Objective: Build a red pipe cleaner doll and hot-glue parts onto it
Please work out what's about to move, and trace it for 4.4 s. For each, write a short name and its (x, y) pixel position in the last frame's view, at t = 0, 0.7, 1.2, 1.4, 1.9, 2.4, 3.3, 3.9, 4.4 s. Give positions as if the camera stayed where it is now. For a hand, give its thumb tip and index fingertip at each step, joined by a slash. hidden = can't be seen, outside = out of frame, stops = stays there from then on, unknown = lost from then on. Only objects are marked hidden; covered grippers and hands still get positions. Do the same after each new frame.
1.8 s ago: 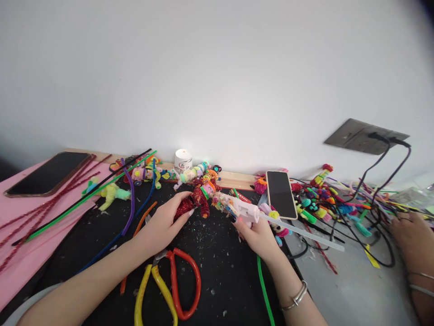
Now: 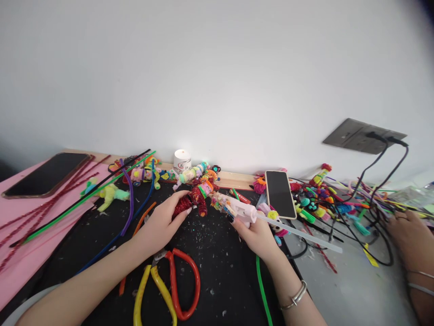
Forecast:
red pipe cleaner doll: (195, 197) (196, 197) (196, 198) (196, 197) (195, 196) (186, 187) (188, 188) (191, 191) (196, 194)
pale pink hot glue gun: (238, 209) (237, 210) (238, 210) (238, 210) (236, 210) (225, 215) (213, 224) stops
small red pipe cleaner piece: (241, 197) (241, 197) (241, 197) (241, 197) (241, 197) (241, 197) (232, 192) stops
left hand: (187, 207)/(190, 193) (188, 208)/(191, 194) (189, 209)/(192, 195) (188, 208)/(191, 194) (188, 208)/(191, 194) (183, 199)/(182, 184) (183, 200)/(183, 185) (185, 202)/(186, 186) (188, 206)/(191, 192)
right hand: (233, 217)/(229, 220) (232, 218)/(227, 217) (232, 217)/(227, 217) (232, 217)/(225, 213) (232, 218)/(227, 219) (228, 225)/(222, 215) (237, 198)/(232, 196) (234, 196)/(230, 197) (231, 197)/(224, 197)

